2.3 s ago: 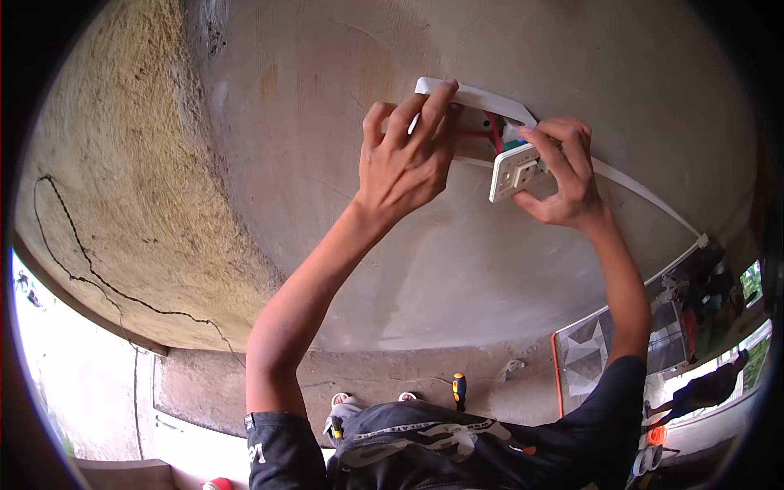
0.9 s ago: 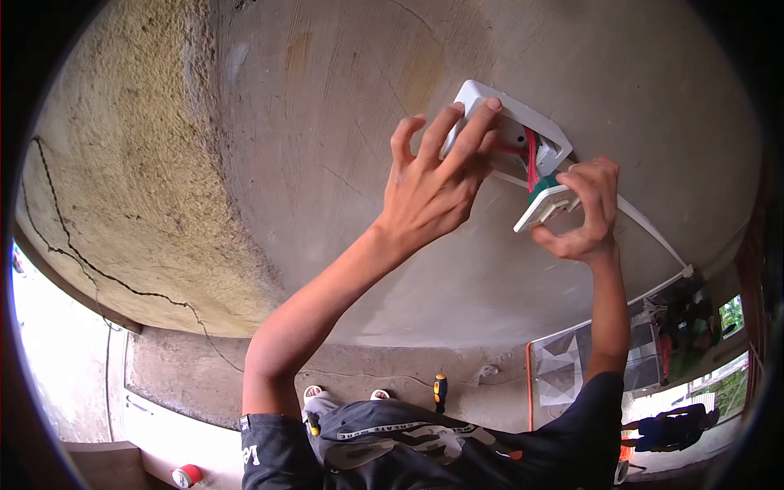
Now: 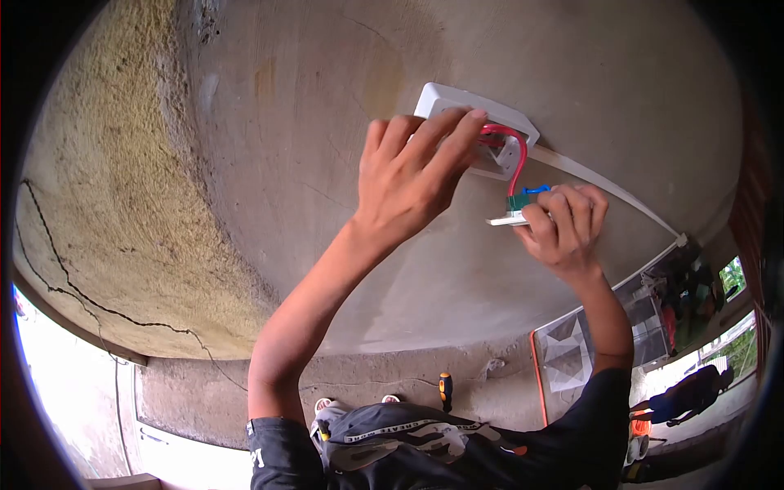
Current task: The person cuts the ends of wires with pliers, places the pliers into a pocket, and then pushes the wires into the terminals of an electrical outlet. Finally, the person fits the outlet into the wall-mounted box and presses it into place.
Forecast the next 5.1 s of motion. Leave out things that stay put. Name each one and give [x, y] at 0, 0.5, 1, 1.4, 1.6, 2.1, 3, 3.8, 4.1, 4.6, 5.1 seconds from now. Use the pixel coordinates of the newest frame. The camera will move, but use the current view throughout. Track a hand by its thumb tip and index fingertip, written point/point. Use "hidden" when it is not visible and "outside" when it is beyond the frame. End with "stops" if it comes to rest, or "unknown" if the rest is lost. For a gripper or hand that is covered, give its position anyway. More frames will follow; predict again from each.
white electrical outlet with green terminals: [521, 211] [494, 244] [476, 245] [459, 258] [462, 263] [449, 255] [453, 245] [463, 250] [475, 247] [460, 228] [458, 255]
pair of red wires: [521, 147] [513, 190] [496, 172] [481, 186] [478, 186] [483, 180] [486, 176] [481, 171] [470, 180] [466, 177] [454, 163]
left hand: [462, 155]/[481, 123] [486, 179]/[506, 171] [443, 197]/[481, 189] [444, 233]/[448, 214] [441, 243]/[443, 222] [424, 217]/[429, 207] [433, 209]/[447, 188] [453, 225]/[463, 196] [470, 241]/[472, 219] [450, 211]/[452, 187] [451, 213]/[451, 211]
right hand: [526, 209]/[531, 206] [527, 206]/[541, 187] [499, 185]/[501, 180] [499, 193]/[487, 182] [492, 194]/[493, 188] [488, 206]/[490, 201] [498, 198]/[506, 196] [488, 187]/[491, 184] [477, 191]/[485, 188] [480, 209]/[484, 191] [476, 210]/[478, 200]

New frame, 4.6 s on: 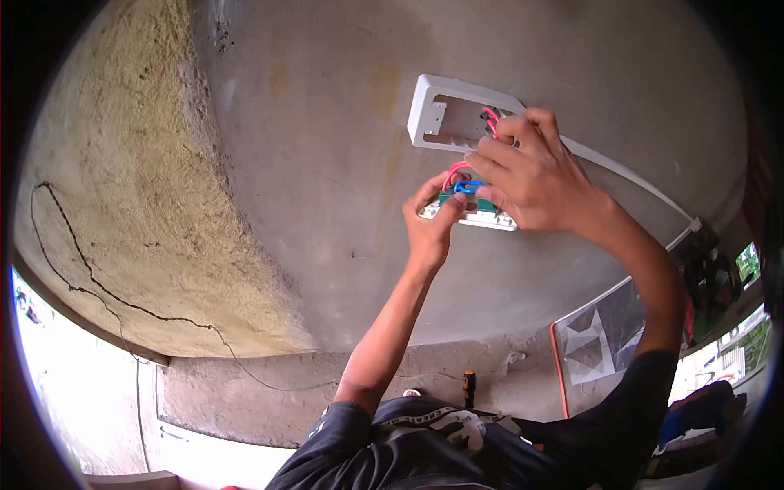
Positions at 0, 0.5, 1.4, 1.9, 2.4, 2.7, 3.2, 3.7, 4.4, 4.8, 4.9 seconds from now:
white electrical outlet with green terminals: [470, 209] [469, 235] [469, 228] [467, 217] [472, 228] [468, 231] [458, 219] [453, 210] [454, 212] [498, 237] [503, 228]
pair of red wires: [472, 159] [460, 148] [475, 177] [470, 170] [462, 178] [470, 183] [461, 177] [473, 169] [490, 162] [479, 157] [472, 156]
left hand: [459, 193]/[460, 172] [460, 195]/[461, 194] [463, 184]/[465, 172] [450, 169]/[461, 166] [459, 187]/[459, 179] [424, 204]/[448, 184] [457, 218]/[424, 186] [455, 208]/[420, 173] [442, 203]/[432, 173] [468, 218]/[466, 207] [450, 202]/[450, 195]
right hand: [486, 188]/[489, 171] [483, 189]/[484, 180] [495, 185]/[495, 176] [495, 177]/[497, 173] [482, 179]/[486, 175] [487, 182]/[494, 177] [479, 183]/[484, 180] [478, 181]/[472, 172] [493, 183]/[488, 157] [490, 192]/[498, 174] [488, 182]/[493, 172]

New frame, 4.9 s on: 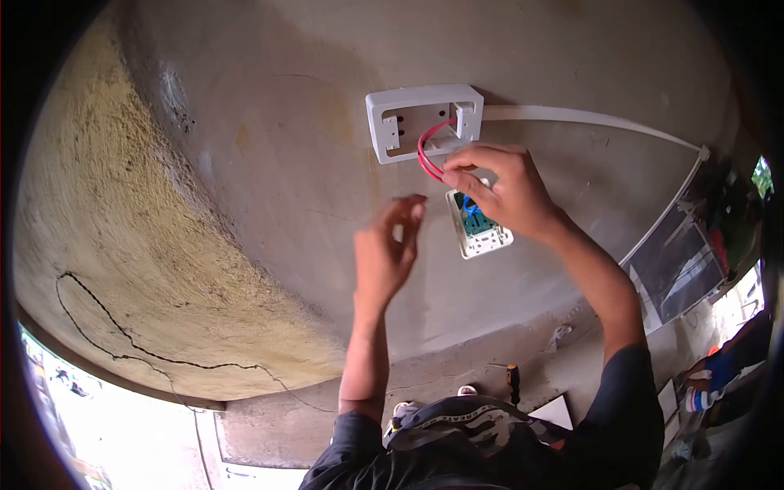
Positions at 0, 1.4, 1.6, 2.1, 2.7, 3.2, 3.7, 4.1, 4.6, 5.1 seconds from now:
white electrical outlet with green terminals: [479, 222] [480, 229] [479, 230] [477, 226] [494, 162] [495, 163] [502, 149] [501, 151] [494, 150] [489, 165]
pair of red wires: [424, 156] [423, 166] [424, 166] [426, 154] [446, 130] [438, 136] [443, 125] [448, 133] [451, 129] [454, 136]
left hand: [420, 208]/[421, 201] [399, 158]/[419, 144] [398, 157]/[423, 143] [384, 144]/[408, 126] [408, 124]/[411, 119] [399, 140]/[401, 116] [416, 147]/[400, 117] [427, 165]/[409, 112] [424, 171]/[430, 130] [432, 147]/[445, 115]
right hand: [448, 178]/[453, 165] [478, 179]/[470, 176] [482, 190]/[474, 187] [447, 177]/[447, 168] [488, 104]/[466, 125] [490, 160]/[515, 110] [505, 171]/[518, 142] [500, 161]/[494, 142] [510, 162]/[494, 100] [495, 175]/[490, 122]

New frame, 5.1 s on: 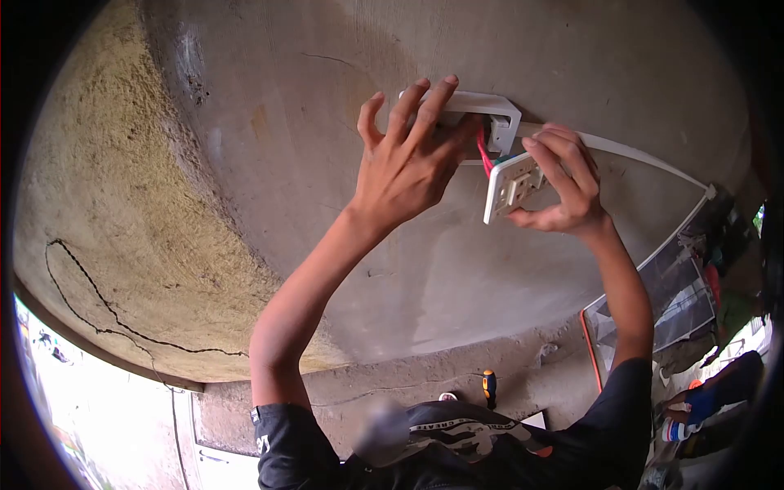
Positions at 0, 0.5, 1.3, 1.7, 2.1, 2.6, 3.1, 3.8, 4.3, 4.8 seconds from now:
white electrical outlet with green terminals: [514, 184] [506, 194] [530, 230] [508, 245] [509, 245] [512, 194] [521, 206] [534, 176] [542, 176] [543, 202]
pair of red wires: [483, 148] [477, 137] [471, 153] [458, 174] [463, 183] [469, 145] [475, 153] [475, 141] [471, 143] [478, 148]
left hand: [457, 156]/[478, 125] [466, 203]/[459, 180] [500, 189]/[502, 179] [445, 169]/[487, 181] [442, 168]/[477, 182] [428, 146]/[439, 118] [435, 146]/[455, 125] [417, 136]/[453, 122] [434, 138]/[434, 126] [425, 150]/[449, 129]
right hand: [517, 193]/[525, 141] [509, 199]/[512, 180] [507, 254]/[567, 168] [496, 244]/[503, 249] [520, 265]/[553, 197] [516, 199]/[534, 166] [545, 193]/[527, 167] [504, 206]/[567, 136] [520, 203]/[553, 138] [513, 214]/[570, 168]

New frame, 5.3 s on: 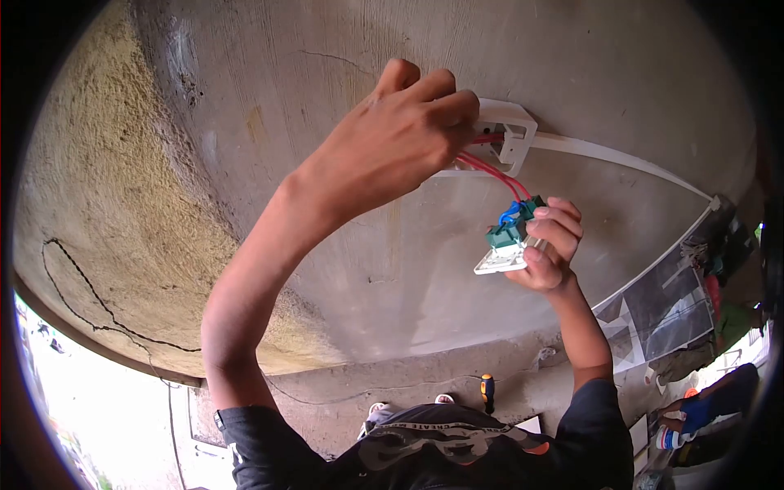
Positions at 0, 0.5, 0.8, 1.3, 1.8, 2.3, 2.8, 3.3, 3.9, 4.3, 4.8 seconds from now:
white electrical outlet with green terminals: [514, 238] [561, 229] [543, 246] [522, 251] [550, 162] [520, 162] [542, 166] [544, 164] [528, 179] [530, 187] [531, 196]
pair of red wires: [484, 167] [512, 157] [503, 175] [492, 160] [493, 141] [483, 153] [492, 144] [497, 145] [491, 150] stops
left hand: [445, 154]/[464, 134] [473, 155]/[496, 136] [476, 168]/[485, 155] [448, 145]/[449, 139] [435, 148]/[443, 126] [461, 132]/[473, 120] [465, 119]/[474, 102] [466, 116]/[472, 101] [455, 136]/[457, 133] [448, 143]/[472, 133] [445, 136]/[457, 127]
right hand: [503, 246]/[523, 251] [545, 225]/[589, 202] [533, 238]/[554, 247] [490, 259]/[547, 244] [519, 197]/[573, 118] [509, 158]/[548, 106] [539, 173]/[576, 111] [541, 182]/[522, 180] [529, 192]/[521, 169] [534, 196]/[521, 176] [528, 205]/[517, 193]

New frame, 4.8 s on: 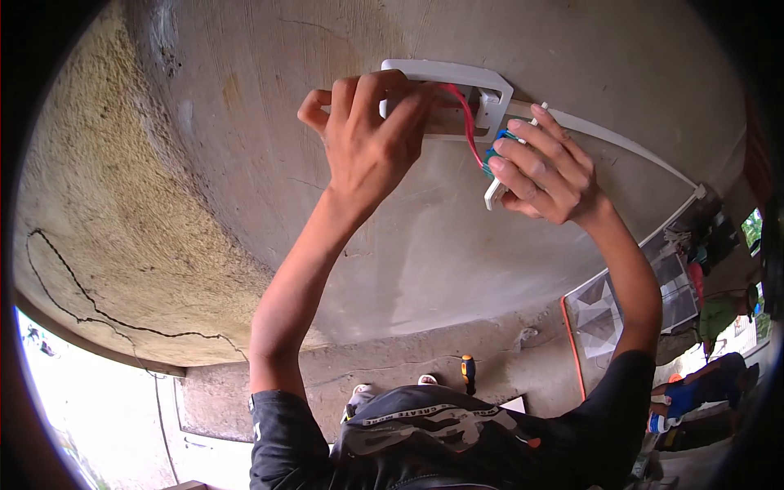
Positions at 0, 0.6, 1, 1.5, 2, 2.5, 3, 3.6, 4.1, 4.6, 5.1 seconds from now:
white electrical outlet with green terminals: [505, 162] [490, 195] [517, 180] [480, 220] [520, 201] [505, 196] [483, 215] [471, 218] [463, 224] [450, 229] [443, 234]
pair of red wires: [468, 118] [470, 115] [483, 122] [461, 147] [478, 153] [471, 130] [456, 148] [444, 126] [432, 176] [418, 171] [425, 166]
left hand: [416, 102]/[427, 92] [420, 113]/[426, 94] [431, 98]/[458, 82] [438, 131]/[459, 118] [438, 127]/[457, 116] [429, 115]/[443, 102] [432, 124]/[451, 112] [455, 180]/[463, 185] [434, 208]/[442, 193] [413, 205]/[425, 194] [411, 182]/[427, 193]
right hand: [502, 172]/[490, 156] [500, 202]/[492, 180] [498, 188]/[511, 190] [453, 230]/[448, 220] [511, 210]/[507, 199] [506, 208]/[500, 172] [484, 222]/[479, 201] [491, 190]/[469, 168] [459, 166]/[452, 154] [434, 165]/[427, 150] [441, 158]/[440, 141]

